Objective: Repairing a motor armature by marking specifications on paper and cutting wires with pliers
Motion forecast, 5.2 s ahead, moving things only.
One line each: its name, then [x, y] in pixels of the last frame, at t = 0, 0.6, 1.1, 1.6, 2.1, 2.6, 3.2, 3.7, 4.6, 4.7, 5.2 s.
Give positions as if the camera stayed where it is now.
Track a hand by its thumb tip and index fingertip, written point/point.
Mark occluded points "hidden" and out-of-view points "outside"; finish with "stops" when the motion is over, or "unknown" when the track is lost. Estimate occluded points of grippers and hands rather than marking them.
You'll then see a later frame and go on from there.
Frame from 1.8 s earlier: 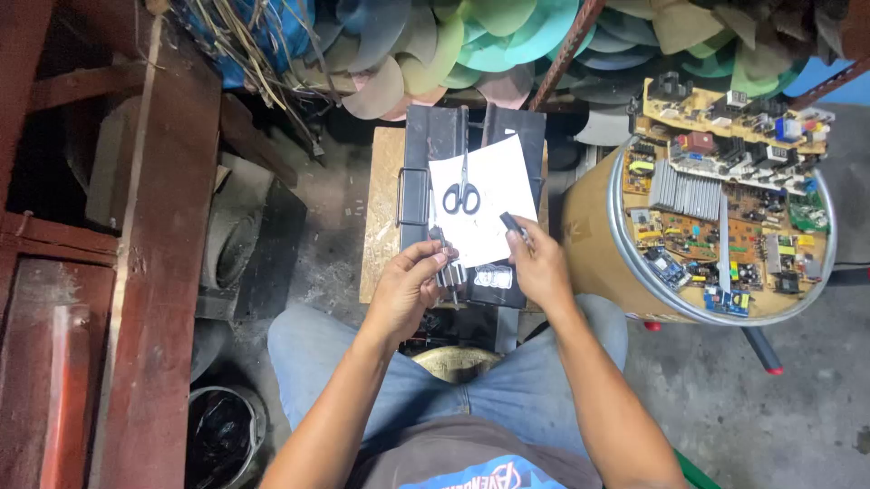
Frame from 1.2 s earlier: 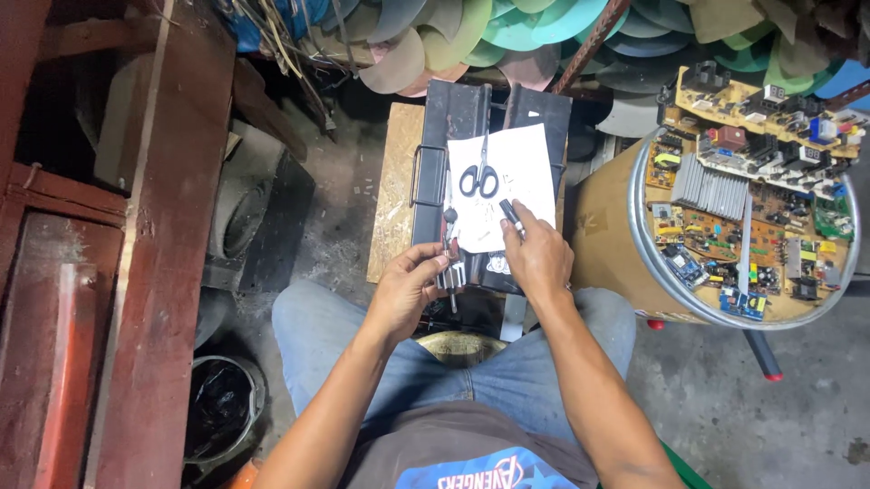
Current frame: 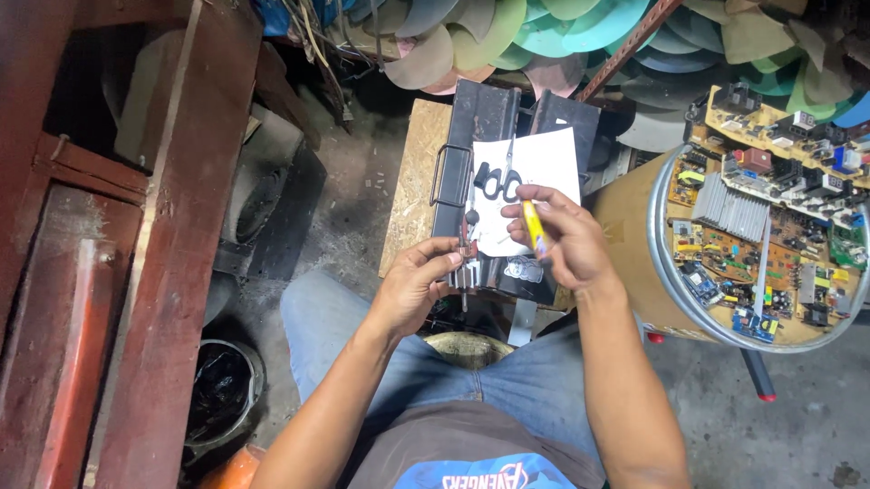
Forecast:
yellow marker pen: [534, 228] [554, 247] [529, 265] [538, 251] [532, 256] [529, 262] [530, 260] [528, 260] [534, 253] stops
right hand: [540, 204]/[525, 190] [517, 231]/[506, 210] [494, 256]/[488, 223] [501, 249]/[502, 234] [494, 251]/[493, 232] [487, 258]/[486, 238] [494, 254]/[492, 235] [489, 257]/[487, 236] stops

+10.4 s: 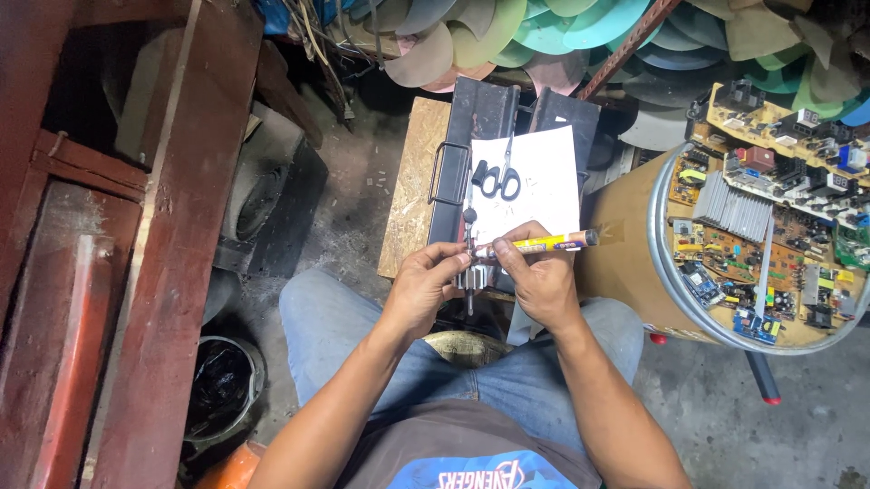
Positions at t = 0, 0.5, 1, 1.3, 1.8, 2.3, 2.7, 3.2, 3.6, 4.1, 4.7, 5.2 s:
metal motor armature: [472, 277] [471, 278] [475, 272] [432, 239] [463, 225] [476, 181] [469, 182] [469, 190] [470, 193] [460, 194] [484, 230] [489, 243]
yellow marker pen: [538, 244] [561, 238] [541, 256] [577, 182] [548, 191] [510, 212] [517, 193] [512, 158] [514, 169] [498, 136] [493, 156] [493, 156]
black marker cap: [478, 173] [478, 173] [478, 173] [478, 173] [478, 173] hidden hidden hidden hidden [504, 118] stops
left hand: [470, 257]/[471, 249] [471, 257]/[474, 247] [469, 253]/[472, 243] [426, 219]/[427, 208] [462, 205]/[462, 198] [489, 162]/[493, 161] [484, 164]/[484, 163] [483, 172]/[484, 170] [483, 173]/[483, 173] [465, 173]/[462, 171] [492, 211]/[490, 206] [494, 225]/[490, 218]
right hand: [499, 244]/[499, 248] [526, 224]/[521, 222] [523, 252]/[519, 220] [548, 173]/[556, 155] [532, 184]/[536, 181] [498, 212]/[499, 199] [508, 198]/[509, 185] [506, 162]/[504, 158] [503, 176]/[499, 164] [484, 185]/[485, 142] [553, 202]/[550, 178] [617, 259]/[609, 246]

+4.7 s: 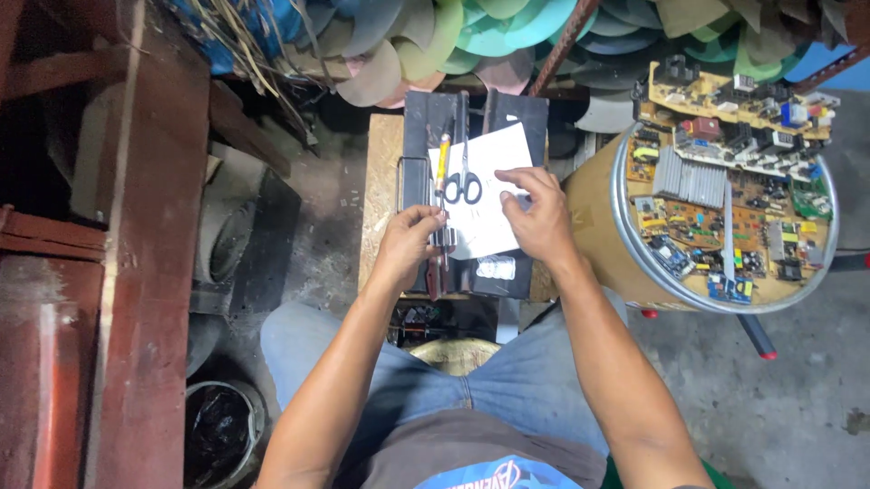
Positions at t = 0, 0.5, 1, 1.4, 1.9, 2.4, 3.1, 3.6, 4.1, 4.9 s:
metal motor armature: [443, 238] [449, 249] [450, 271] [433, 250] [442, 246] [422, 235] [468, 250] [502, 254] [506, 260] [499, 270]
left hand: [447, 218]/[446, 214] [450, 231]/[447, 225] [452, 252]/[450, 246] [449, 235]/[435, 228] [450, 252]/[440, 226] [433, 246]/[420, 228] [478, 257]/[462, 243] [505, 268]/[490, 252] [513, 268]/[497, 242] [498, 294]/[505, 300]
right hand: [503, 200]/[496, 177] [580, 244]/[571, 232] [536, 317]/[541, 315] [540, 328]/[542, 329] [542, 305]/[538, 305] [497, 249]/[503, 251] [493, 252]/[495, 254] [549, 293]/[556, 297] [531, 284]/[541, 292] [560, 231]/[538, 238]

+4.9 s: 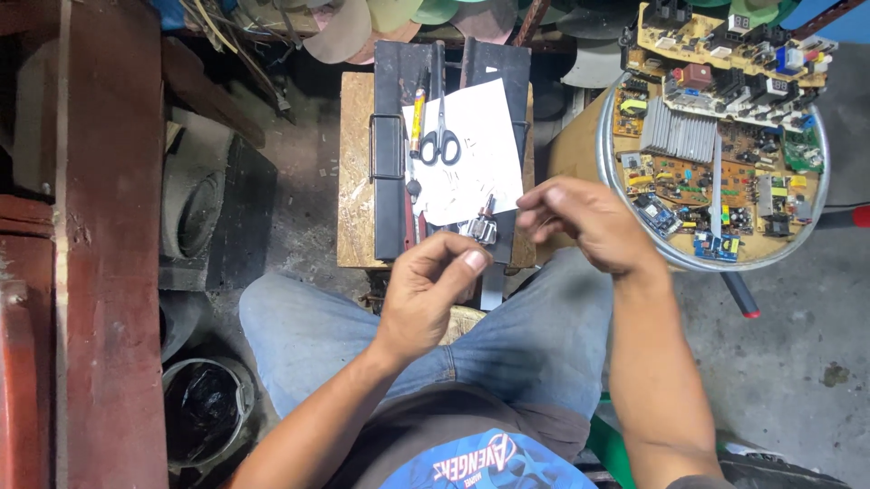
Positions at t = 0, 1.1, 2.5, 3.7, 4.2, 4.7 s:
thin copper wire: hidden hidden [450, 159] [394, 145] [402, 150] [479, 212]
left hand: [479, 259]/[487, 265] [310, 204]/[336, 199] [226, 172]/[229, 169] [166, 130]/[170, 138] [140, 151]/[137, 149] [439, 217]/[453, 214]
right hand: [549, 190]/[525, 199] [459, 329]/[446, 315] [680, 178]/[673, 168] [615, 172]/[610, 165] [654, 171]/[648, 164] [520, 211]/[513, 218]

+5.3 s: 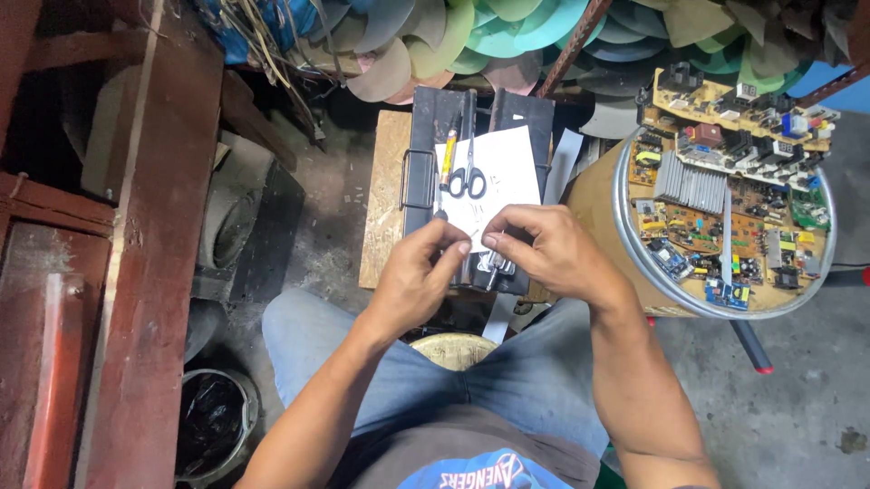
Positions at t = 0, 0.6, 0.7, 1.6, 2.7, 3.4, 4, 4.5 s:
red utility knife: [439, 213] [441, 228] [443, 228] [481, 244] [469, 296] [478, 309] [491, 294] [478, 311]
thin copper wire: [477, 244] [385, 220] [384, 221] hidden [452, 269] [454, 276] stops
left hand: [467, 249]/[473, 248] [396, 245]/[399, 244] [395, 245]/[399, 244] [409, 243]/[413, 239] [446, 273]/[447, 263] [447, 272]/[446, 276] [432, 270]/[435, 274] [445, 279]/[446, 281]
right hand: [495, 240]/[491, 243] [420, 260]/[440, 239] [428, 264]/[445, 238] [499, 284]/[487, 260] [472, 277]/[462, 253] [469, 285]/[456, 264] [489, 269]/[473, 252] [468, 284]/[457, 270]

